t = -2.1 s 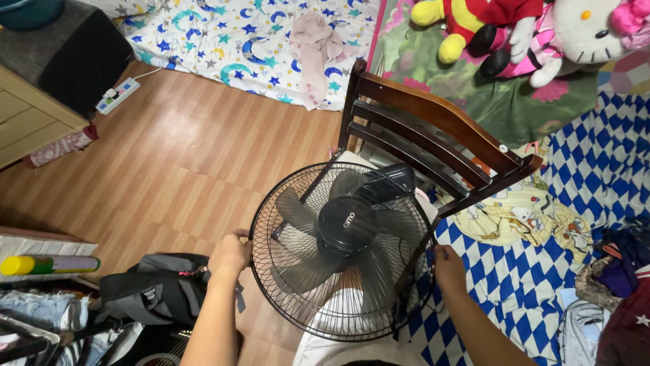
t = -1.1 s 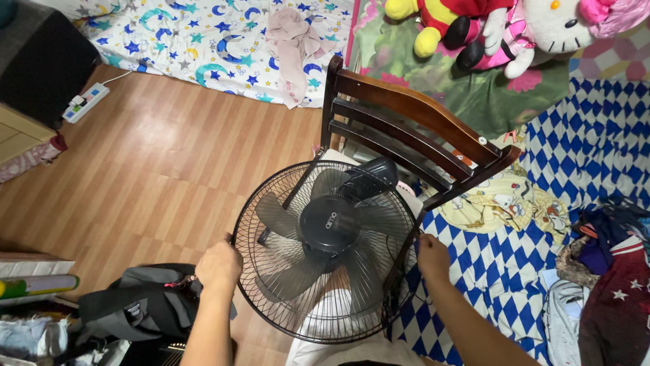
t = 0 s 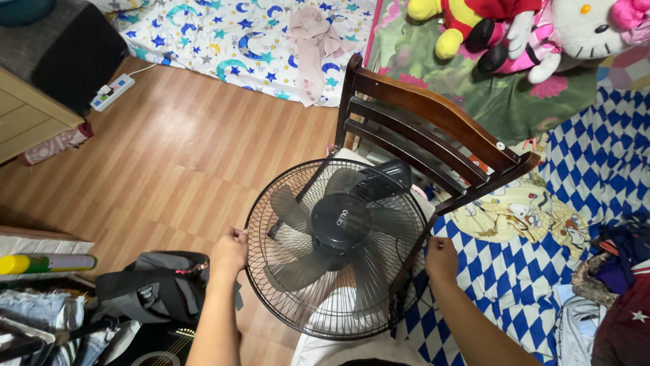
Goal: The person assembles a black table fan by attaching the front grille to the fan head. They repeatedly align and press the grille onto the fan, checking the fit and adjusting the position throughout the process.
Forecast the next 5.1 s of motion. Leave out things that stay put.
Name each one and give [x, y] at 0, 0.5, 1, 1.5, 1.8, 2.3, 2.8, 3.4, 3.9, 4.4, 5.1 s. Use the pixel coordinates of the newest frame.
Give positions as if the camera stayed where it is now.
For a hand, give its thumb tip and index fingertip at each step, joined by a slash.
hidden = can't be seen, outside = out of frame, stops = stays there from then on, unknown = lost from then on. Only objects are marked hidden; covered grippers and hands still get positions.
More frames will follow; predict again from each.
black wire front fan grille: [339, 234] [339, 233] [353, 235] [348, 234] [351, 232] [344, 231] [342, 233] [344, 235] [343, 236] [342, 237] [340, 246]
left hand: [246, 230]/[241, 236] [242, 231]/[238, 232] [261, 210]/[251, 212] [291, 170]/[290, 174] [304, 159]/[299, 160] [310, 152]/[310, 154] [312, 145]/[314, 148] [310, 153]/[318, 153] [302, 156]/[310, 155] [298, 156]/[304, 156] [269, 178]/[270, 176]
right hand: [433, 237]/[434, 242] [434, 235]/[429, 240] [444, 222]/[438, 221] [439, 212]/[431, 218] [438, 206]/[432, 215] [432, 201]/[423, 209] [427, 208]/[424, 208] [435, 206]/[429, 199] [435, 207]/[429, 203] [434, 208]/[428, 203] [428, 258]/[434, 252]

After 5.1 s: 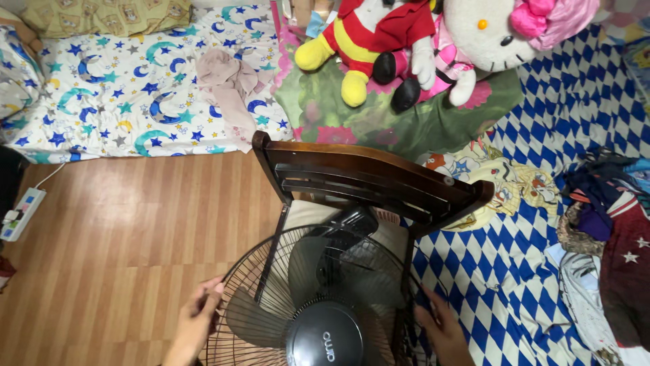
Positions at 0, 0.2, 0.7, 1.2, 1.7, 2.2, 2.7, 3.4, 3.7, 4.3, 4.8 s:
black wire front fan grille: [323, 333] [323, 328] [331, 292] [331, 321] [334, 330] [339, 328] [334, 330] [331, 293] [325, 307] [324, 313] [317, 311]
left hand: [220, 289]/[223, 281] [222, 278]/[224, 275] [237, 244]/[236, 251] [230, 271]/[234, 277] [218, 285]/[226, 285] [237, 317]/[219, 298] [228, 330]/[212, 306] [239, 271]/[222, 263] [233, 289]/[223, 282] [233, 300]/[220, 302] [217, 296]/[217, 299]
right hand: [419, 307]/[423, 292] [415, 300]/[424, 288] [419, 270]/[418, 274] [428, 273]/[419, 283] [438, 280]/[426, 293] [446, 292]/[438, 289] [439, 295]/[431, 286] [435, 292]/[425, 284] [433, 298]/[422, 291] [432, 301]/[424, 291] [423, 295]/[418, 283]

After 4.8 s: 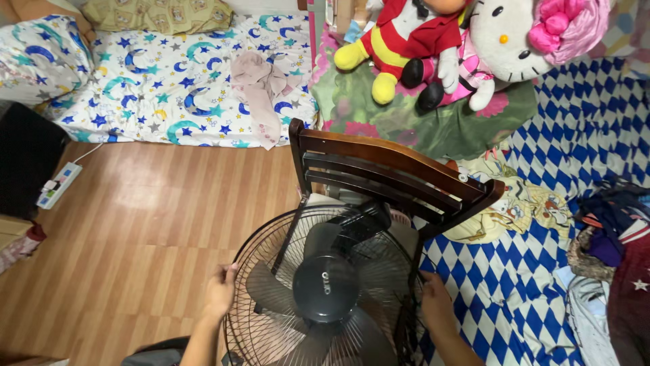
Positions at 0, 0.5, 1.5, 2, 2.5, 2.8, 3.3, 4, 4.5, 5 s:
black wire front fan grille: [326, 291] [328, 299] [329, 285] [331, 280] [331, 279] [333, 275] [332, 277] [331, 276] [332, 280] [330, 282]
left hand: [234, 265]/[233, 270] [251, 257]/[236, 263] [328, 213]/[324, 215] [328, 210]/[326, 212] [325, 205]/[332, 204] [344, 212]/[336, 208] [336, 225]/[331, 215] [339, 222]/[332, 212] [329, 210]/[332, 214] [329, 209]/[333, 210]
right hand: [428, 286]/[424, 275] [431, 290]/[426, 280] [432, 285]/[434, 280] [373, 219]/[371, 217] [376, 221]/[372, 216] [366, 235]/[375, 230] [371, 241]/[372, 230] [371, 239]/[372, 228] [373, 237]/[374, 228] [382, 224]/[377, 219]

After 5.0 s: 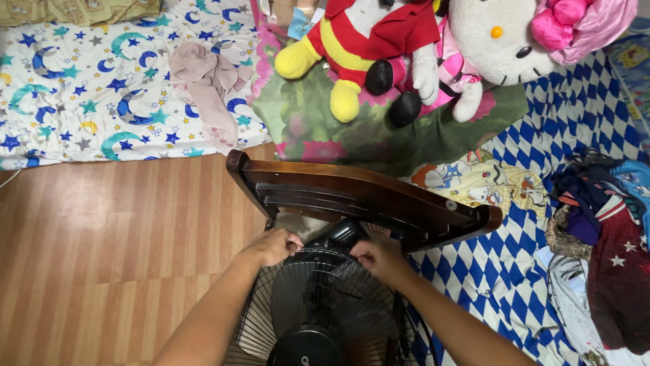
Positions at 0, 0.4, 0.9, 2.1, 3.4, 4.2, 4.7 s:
left hand: [296, 248]/[301, 247] [294, 248]/[300, 247] [301, 255]/[298, 248] [301, 254]/[297, 248] [253, 267]/[261, 262] [243, 271]/[252, 269] [242, 271]/[247, 269]
right hand: [359, 258]/[352, 252] [365, 266]/[357, 257] [349, 312]/[362, 269] [357, 309]/[368, 280] [359, 312]/[373, 284] [362, 303]/[373, 279] [353, 311]/[367, 285]

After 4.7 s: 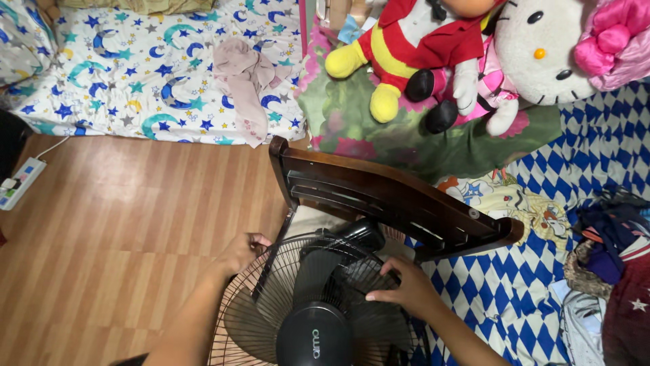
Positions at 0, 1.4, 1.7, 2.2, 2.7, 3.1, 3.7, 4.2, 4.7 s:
black wire front fan grille: [315, 331] [320, 336] [316, 338] [309, 341] [321, 338] [325, 333] [328, 327] [328, 325] [324, 322]
left hand: [264, 250]/[269, 250] [267, 247]/[274, 245] [264, 247]/[270, 245] [208, 303]/[209, 300] [204, 354]/[201, 345] outside/[207, 357] outside outside outside
right hand: [369, 300]/[385, 279] [423, 304]/[418, 299] [425, 311]/[420, 303] [422, 313]/[415, 305] [422, 314]/[419, 303] [429, 318]/[423, 307] [439, 361]/[434, 353] outside outside

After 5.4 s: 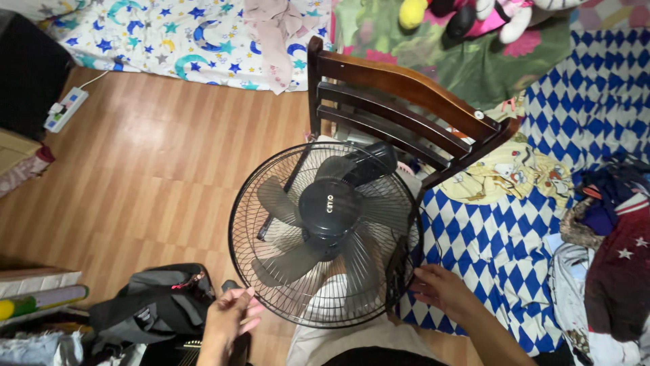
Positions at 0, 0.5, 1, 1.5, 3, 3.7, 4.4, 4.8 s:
black wire front fan grille: [328, 219] [328, 219] [321, 211] [336, 218] [331, 225] stops
left hand: [247, 294]/[251, 296] [251, 295]/[230, 264] [239, 286]/[234, 273] [246, 286]/[241, 271] [247, 280]/[245, 267] [251, 294]/[246, 279] [253, 295]/[248, 281] [260, 296]/[250, 283]
right hand: [420, 271]/[416, 272] [419, 269]/[415, 271] [402, 258]/[384, 214] [349, 286]/[366, 247] [335, 243]/[319, 190] [333, 254]/[313, 201] [331, 245]/[313, 192] [333, 247]/[314, 195]

